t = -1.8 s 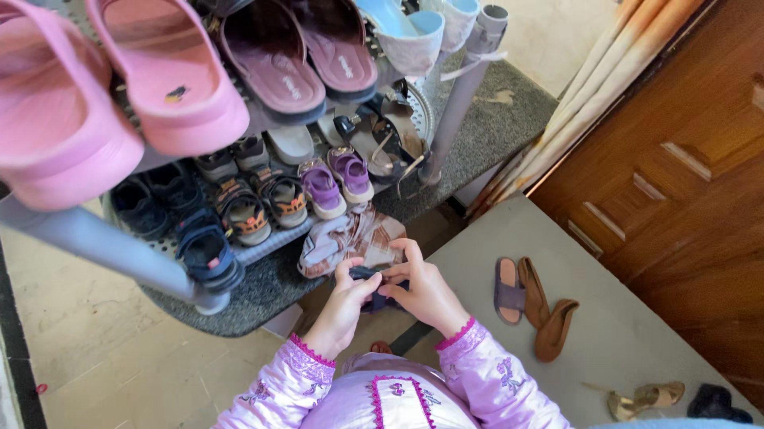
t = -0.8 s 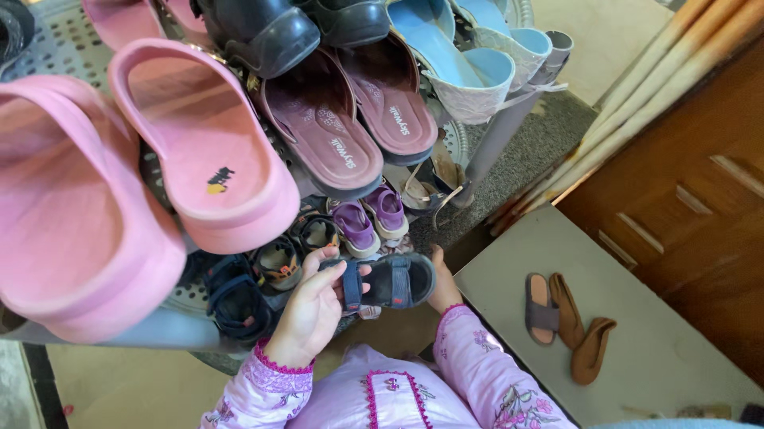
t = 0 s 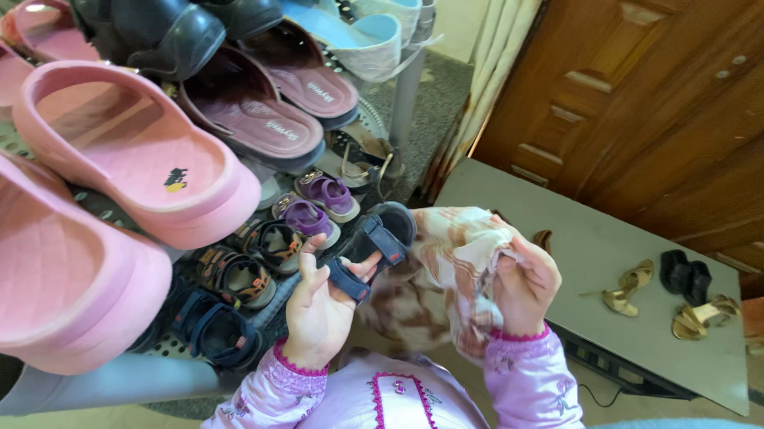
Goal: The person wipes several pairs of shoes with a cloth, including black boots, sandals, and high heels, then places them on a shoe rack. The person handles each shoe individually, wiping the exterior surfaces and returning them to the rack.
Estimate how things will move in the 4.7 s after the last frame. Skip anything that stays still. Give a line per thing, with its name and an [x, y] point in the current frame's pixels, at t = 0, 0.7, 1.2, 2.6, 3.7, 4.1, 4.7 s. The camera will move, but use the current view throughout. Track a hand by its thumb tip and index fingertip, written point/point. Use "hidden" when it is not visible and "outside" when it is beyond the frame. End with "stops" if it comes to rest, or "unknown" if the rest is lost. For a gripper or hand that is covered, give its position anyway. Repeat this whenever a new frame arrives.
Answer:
navy blue child's sandal: [368, 251] [478, 227] [536, 246] [511, 243] [448, 257] [463, 246] [468, 223]
brown and white checked cloth: [439, 280] [501, 294] [558, 302] [544, 299] [507, 293] [492, 290] [507, 292]
left hand: [325, 270]/[324, 236] [428, 272]/[436, 223] [507, 288]/[503, 245] [473, 285]/[477, 223] [454, 291]/[443, 237] [388, 251]/[420, 221] [387, 234]/[416, 214]
right hand: [501, 262]/[514, 236] [507, 269]/[495, 238] [558, 270]/[559, 252] [549, 253]/[557, 237] [511, 264]/[508, 241] [511, 258]/[512, 238] [532, 257]/[548, 244]

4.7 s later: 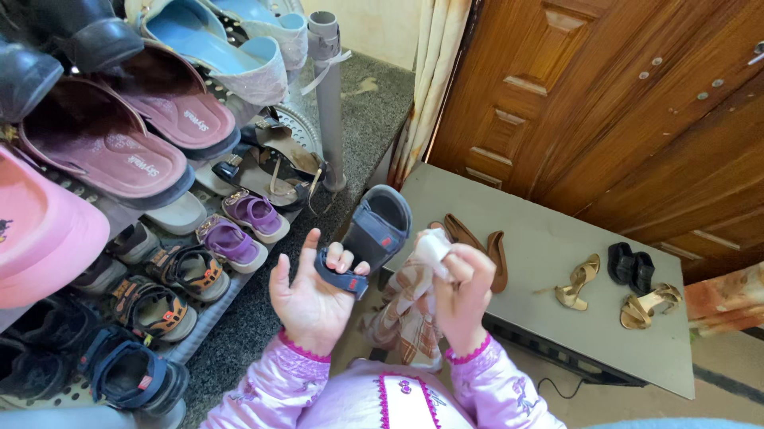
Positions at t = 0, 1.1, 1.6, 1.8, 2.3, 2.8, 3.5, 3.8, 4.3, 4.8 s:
navy blue child's sandal: [368, 238] [447, 261] [452, 271] [450, 275] [430, 266] [384, 252] [327, 238] [323, 237] [310, 223] [318, 231]
brown and white checked cloth: [408, 307] [482, 301] [488, 313] [473, 320] [461, 335] [430, 313] [354, 331] [361, 322] [368, 317] [352, 313]
left hand: [279, 255]/[315, 232] [420, 268]/[395, 233] [439, 272]/[404, 242] [439, 279]/[405, 247] [417, 270]/[375, 247] [368, 258]/[324, 242] [321, 248]/[277, 240] [315, 247]/[272, 240] [300, 233]/[258, 227] [310, 239]/[270, 236]
right hand: [441, 268]/[450, 255] [476, 252]/[521, 249] [486, 274]/[509, 269] [482, 282]/[474, 269] [475, 287]/[461, 258] [447, 271]/[448, 238] [370, 304]/[352, 277] [404, 276]/[406, 251] [379, 291]/[369, 277] [380, 283]/[388, 248]

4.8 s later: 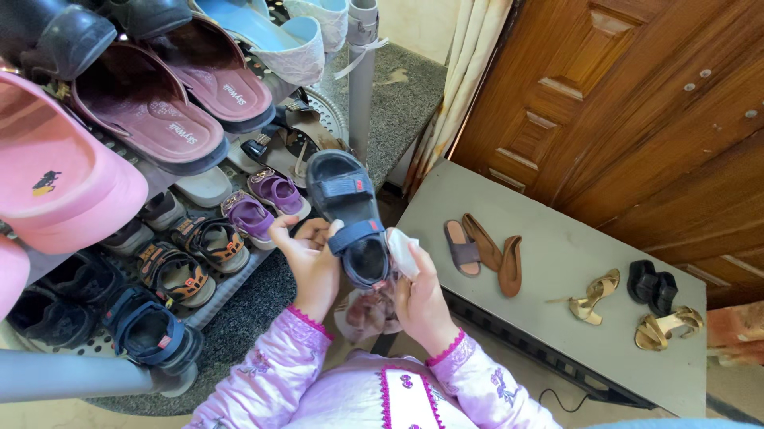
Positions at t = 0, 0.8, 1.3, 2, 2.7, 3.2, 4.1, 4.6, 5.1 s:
navy blue child's sandal: [349, 219] [257, 263] [241, 272] [246, 274] [319, 263] [347, 251] [328, 239] [262, 233] [259, 231]
brown and white checked cloth: [375, 304] [320, 225] [318, 246] [328, 294] [397, 235] [415, 234] [423, 251] stops
left hand: [340, 226]/[301, 219] [245, 273]/[195, 270] [229, 283]/[182, 281] [235, 285]/[189, 282] [307, 268]/[270, 251] [336, 256]/[303, 241] [317, 246]/[284, 238] [258, 240]/[225, 238] [254, 255]/[219, 233]
right hand: [405, 277]/[417, 243] [318, 176]/[313, 143] [300, 202]/[292, 184] [327, 274]/[308, 248] [426, 191]/[432, 164] [442, 192]/[445, 157] [364, 211]/[377, 173] [292, 292]/[293, 250] [303, 236]/[306, 190]

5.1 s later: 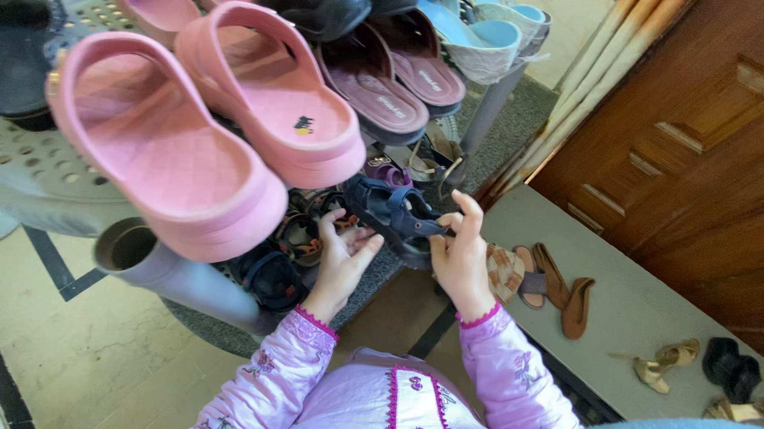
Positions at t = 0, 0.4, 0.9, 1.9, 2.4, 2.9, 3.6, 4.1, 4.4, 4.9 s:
navy blue child's sandal: [395, 219] [369, 215] [375, 185] [352, 173] [344, 169] stops
left hand: [377, 239]/[346, 211] [362, 243]/[326, 204] [361, 239]/[327, 198] [356, 262]/[328, 214] [416, 288]/[402, 232] [558, 352]/[559, 294] outside/[732, 385] outside outside outside
right hand: [438, 234]/[461, 192] [383, 266]/[408, 199] [377, 215]/[396, 158] [350, 182]/[345, 162] [405, 231]/[415, 189] [564, 306]/[592, 274] outside outside outside outside

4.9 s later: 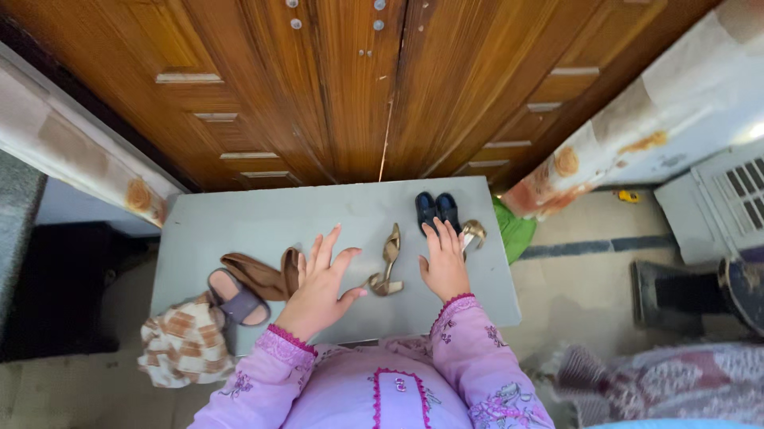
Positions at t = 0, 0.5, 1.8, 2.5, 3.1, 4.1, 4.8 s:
brown and white checked cloth: [185, 343] [185, 343] [185, 343] [185, 343] [185, 343] [185, 343] [199, 324]
small black shoe: [448, 212] [448, 212] [442, 190] [342, 264] outside outside [76, 364]
left hand: [362, 295]/[358, 254] [421, 220]/[420, 189] [402, 224]/[397, 205] [341, 285]/[331, 249] outside outside [34, 389]/[2, 388]
right hand: [421, 260]/[425, 225] [467, 210]/[468, 183] [446, 198]/[454, 173] [360, 270]/[354, 221] outside/[162, 392] outside [188, 318]/[200, 289]

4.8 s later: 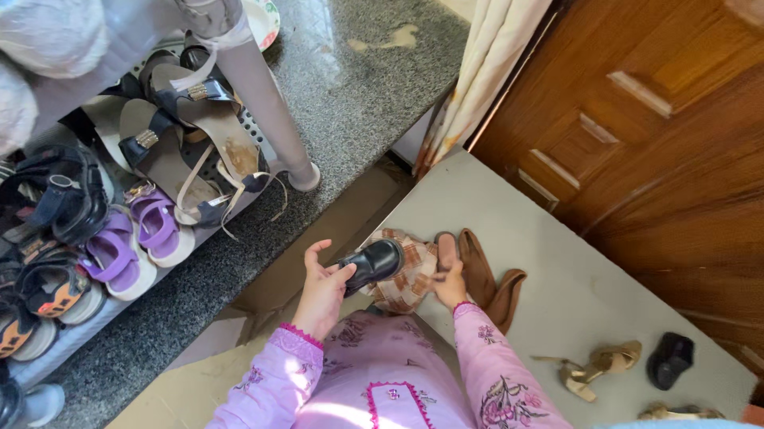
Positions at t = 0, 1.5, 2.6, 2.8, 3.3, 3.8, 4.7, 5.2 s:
brown and white checked cloth: [406, 274] [373, 328] [360, 327] [344, 342] [335, 352] [374, 368] [362, 364] [373, 342]
small black shoe: [369, 262] [285, 301] [264, 317] [252, 292] [277, 304] [300, 312] [297, 310] [318, 312]
left hand: [352, 267]/[329, 242] [282, 333]/[249, 256] [249, 355]/[195, 280] [238, 345]/[181, 272] [261, 357]/[205, 292] [315, 358]/[290, 310] [316, 358]/[287, 302] [284, 348]/[210, 238]
right hand: [426, 279]/[448, 261] [389, 360]/[510, 387] [341, 358]/[314, 330] [286, 377]/[251, 396] [321, 368]/[283, 424] [339, 387]/outside [343, 371]/[317, 390] [415, 363]/[424, 355]

